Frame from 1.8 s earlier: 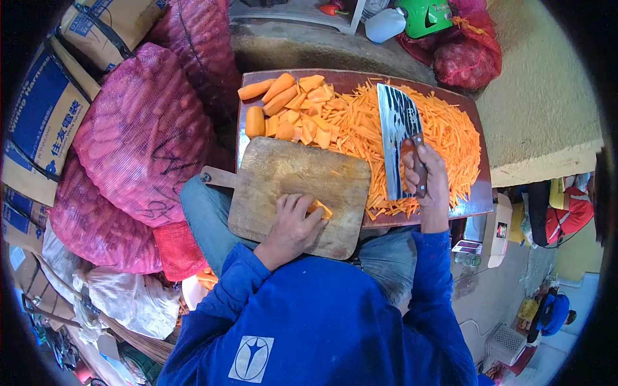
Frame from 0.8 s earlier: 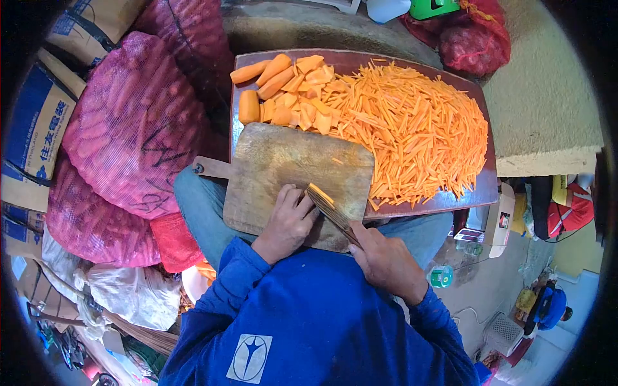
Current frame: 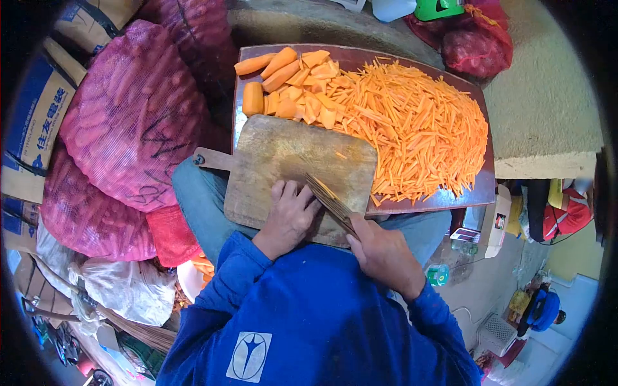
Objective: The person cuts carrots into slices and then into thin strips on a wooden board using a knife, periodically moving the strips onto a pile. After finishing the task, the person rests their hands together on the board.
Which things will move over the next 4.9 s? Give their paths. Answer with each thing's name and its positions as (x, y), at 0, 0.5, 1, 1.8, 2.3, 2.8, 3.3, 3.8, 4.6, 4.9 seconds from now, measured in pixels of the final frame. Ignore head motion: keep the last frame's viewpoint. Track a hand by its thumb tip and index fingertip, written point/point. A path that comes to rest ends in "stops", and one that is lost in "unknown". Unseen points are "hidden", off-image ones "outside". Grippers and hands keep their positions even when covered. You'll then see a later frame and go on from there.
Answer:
cleaver with patterned blade and wooden handle: (333, 206) (317, 191) (322, 202) (310, 193) (320, 203) (317, 192) (328, 210) (336, 211) (423, 145) (413, 173)
left hand: (314, 212)/(321, 197) (314, 214)/(319, 200) (314, 214)/(320, 197) (311, 214)/(317, 199) (308, 218)/(313, 202) (308, 211)/(311, 200) (307, 210)/(310, 199) (300, 201)/(299, 196) (330, 189)/(328, 186) (403, 152)/(404, 132)
right hand: (348, 241)/(351, 217) (339, 232)/(340, 208) (339, 235)/(342, 211) (333, 231)/(335, 210) (335, 235)/(337, 215) (338, 220)/(338, 204) (342, 240)/(344, 220) (350, 240)/(350, 223) (429, 174)/(433, 165) (417, 201)/(426, 197)

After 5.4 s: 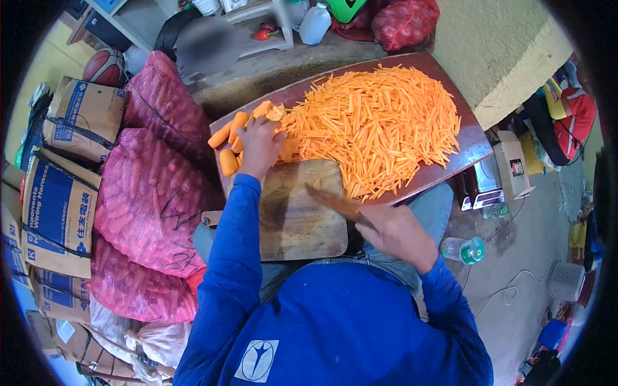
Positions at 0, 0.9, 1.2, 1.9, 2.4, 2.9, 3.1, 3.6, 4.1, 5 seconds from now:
cleaver with patterned blade and wooden handle: (340, 205) (321, 226) (355, 178) (331, 220) (299, 220) (309, 229) (297, 221) (302, 230) (290, 223) (297, 228)
carrot slices cut into strips: hidden (276, 145) (278, 195) (304, 221) (296, 224) (298, 222) (299, 221) (300, 220) (295, 217) (301, 222)
left hand: (282, 136)/(279, 128) (272, 151)/(274, 134) (274, 199)/(271, 183) (295, 233)/(302, 219) (300, 234)/(301, 220) (298, 239)/(299, 225) (298, 237)/(298, 222) (297, 238)/(296, 224) stops
right hand: (361, 230)/(368, 216) (340, 244)/(348, 233) (363, 196)/(371, 192) (335, 235)/(335, 223) (314, 239)/(310, 220) (329, 255)/(326, 233) (321, 249)/(316, 228) (319, 252)/(317, 233) (312, 248)/(309, 228) (317, 250)/(314, 235)

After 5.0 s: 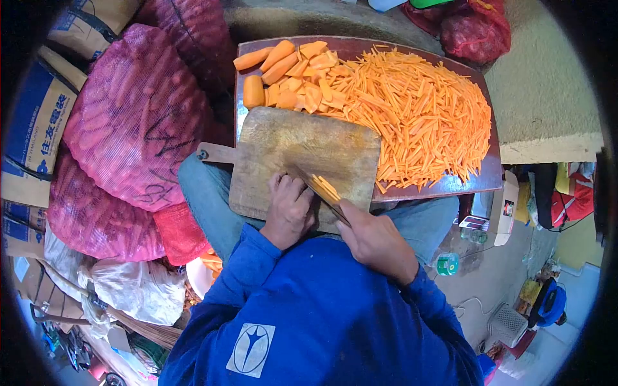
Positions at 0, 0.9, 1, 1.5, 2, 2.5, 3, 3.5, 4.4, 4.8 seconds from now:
cleaver with patterned blade and wooden handle: (323, 196) (323, 200) (316, 194) (341, 185) (369, 166) (410, 144) (393, 158) (396, 166) (347, 182) (353, 184)
left hand: (310, 205)/(315, 187) (309, 202)/(313, 188) (311, 203)/(314, 189) (311, 194)/(313, 189) (310, 192)/(309, 190) (382, 150)/(379, 145) (354, 119)/(352, 112) (389, 114)/(390, 98) (332, 109)/(339, 96) (335, 94)/(336, 90)
right hand: (341, 227)/(342, 209) (338, 231)/(340, 206) (336, 227)/(340, 205) (354, 215)/(353, 198) (375, 191)/(379, 176) (420, 168)/(414, 160) (398, 195)/(407, 174) (393, 200)/(401, 172) (372, 214)/(376, 191) (406, 212)/(414, 196)

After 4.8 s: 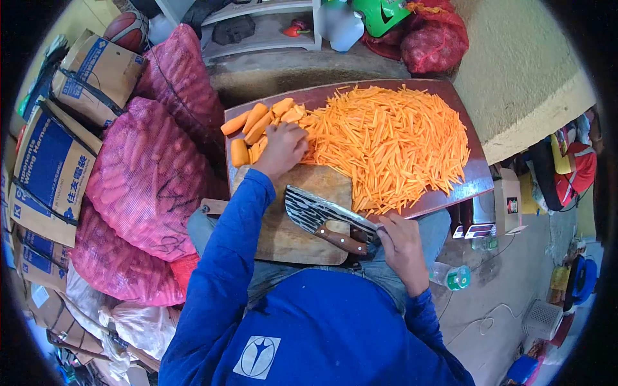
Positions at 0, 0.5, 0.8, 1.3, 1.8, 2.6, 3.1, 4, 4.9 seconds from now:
cleaver with patterned blade and wooden handle: (326, 218) (317, 213) (321, 214) (319, 215) (320, 216) (321, 216) (345, 192) (402, 138) (371, 195)
carrot slices cut into strips: hidden (306, 148) (305, 149) (305, 148) (312, 153) (283, 171) (293, 229) (310, 227) (308, 227)
left hand: (303, 143)/(304, 139) (298, 148)/(303, 141) (303, 155)/(306, 145) (298, 153)/(304, 141) (304, 157)/(316, 145) (281, 176)/(283, 160) (295, 244)/(291, 218) (315, 243)/(305, 220) (350, 181)/(347, 170)
right hand: (381, 234)/(384, 218) (336, 245)/(333, 229) (335, 249)/(327, 230) (335, 247)/(331, 232) (335, 247)/(329, 230) (335, 247)/(335, 231) (354, 219)/(355, 201) (432, 146)/(406, 144) (361, 221)/(363, 203)

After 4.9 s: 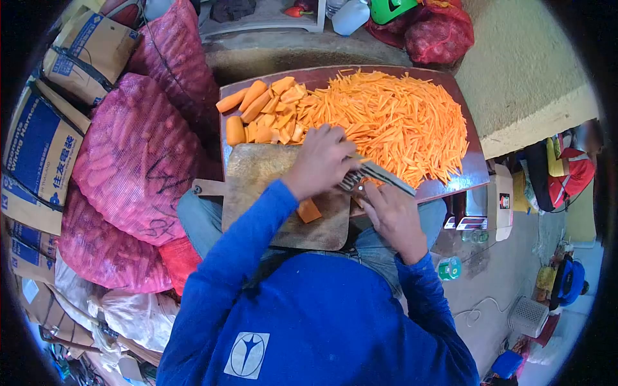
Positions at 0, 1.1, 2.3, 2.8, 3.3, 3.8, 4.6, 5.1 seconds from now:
cleaver with patterned blade and wooden handle: (374, 179) (339, 201) (312, 204) (311, 209) (316, 215) (321, 221) (318, 220) (314, 219)
left hand: (353, 165)/(351, 152) (309, 230)/(307, 206) (303, 224)/(309, 205) (304, 226)/(309, 208) (303, 225)/(307, 209) (303, 227)/(309, 209) (300, 230)/(305, 210) (299, 232)/(304, 213)
right hand: (363, 205)/(366, 187) (354, 225)/(354, 205) (332, 238)/(327, 214) (331, 242)/(326, 217) (331, 244)/(327, 220) (333, 248)/(332, 223) stops

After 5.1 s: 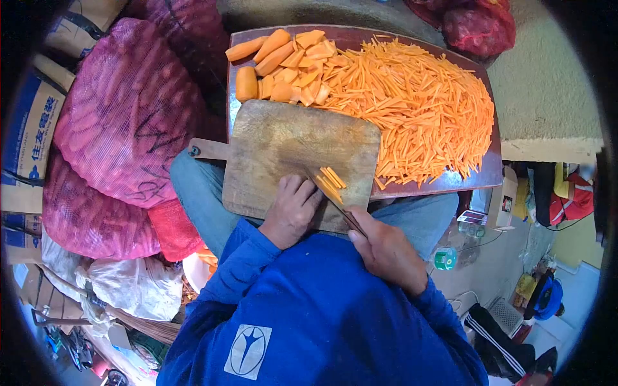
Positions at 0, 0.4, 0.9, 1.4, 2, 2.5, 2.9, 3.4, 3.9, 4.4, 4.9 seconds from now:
cleaver with patterned blade and wooden handle: (335, 201) (336, 202) (331, 198) (320, 189) (320, 190) (308, 187) (330, 176) (328, 199) (393, 124) (424, 104) (425, 133)
carrot slices cut into strips: (331, 180) (329, 180) (328, 179) (325, 180) (325, 180) (322, 179) (316, 178) (325, 181) hidden hidden hidden
left hand: (313, 210)/(322, 190) (313, 211)/(319, 187) (315, 209)/(318, 189) (317, 211)/(320, 192) (316, 208)/(319, 189) (316, 211)/(318, 195) (312, 192)/(310, 183) (274, 179)/(275, 172) (295, 187)/(295, 181) (351, 140)/(347, 134) (409, 101)/(407, 71)
right hand: (350, 236)/(350, 210) (351, 237)/(350, 210) (346, 233)/(345, 208) (337, 221)/(336, 196) (337, 222)/(332, 196) (327, 220)/(327, 198) (351, 211)/(344, 188) (344, 229)/(341, 206) (401, 147)/(403, 132) (434, 135)/(439, 120) (420, 161)/(433, 157)

